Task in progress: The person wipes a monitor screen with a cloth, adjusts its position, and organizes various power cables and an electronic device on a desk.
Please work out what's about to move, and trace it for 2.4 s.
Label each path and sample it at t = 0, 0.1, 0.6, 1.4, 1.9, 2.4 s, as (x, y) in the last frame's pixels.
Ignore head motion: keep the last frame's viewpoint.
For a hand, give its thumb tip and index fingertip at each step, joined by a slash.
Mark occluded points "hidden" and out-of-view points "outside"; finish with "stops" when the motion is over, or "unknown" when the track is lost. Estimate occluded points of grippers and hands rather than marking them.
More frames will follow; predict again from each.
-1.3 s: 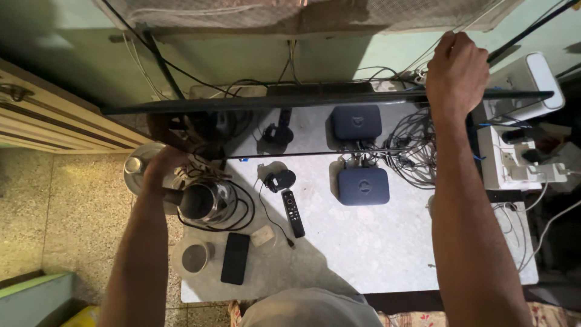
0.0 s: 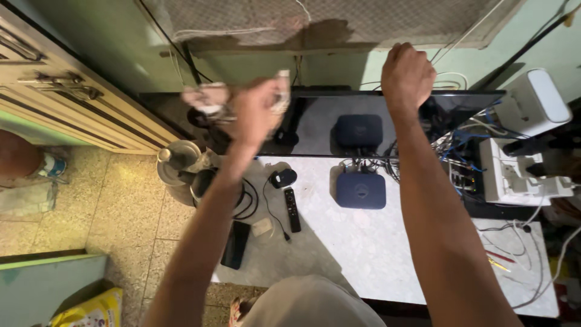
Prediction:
floral patterned cloth: (234, 104) (273, 106) (273, 109) (334, 114) (198, 108) (182, 113)
left hand: (282, 96)/(285, 86) (322, 97)/(334, 88) (275, 90)/(270, 89) (350, 99)/(349, 87) (180, 81)/(179, 92) (132, 92)/(148, 97)
right hand: (400, 43)/(402, 59) (398, 46)/(400, 60) (392, 50)/(393, 62) (391, 57)/(398, 59) (407, 62)/(410, 65) (415, 62)/(418, 65)

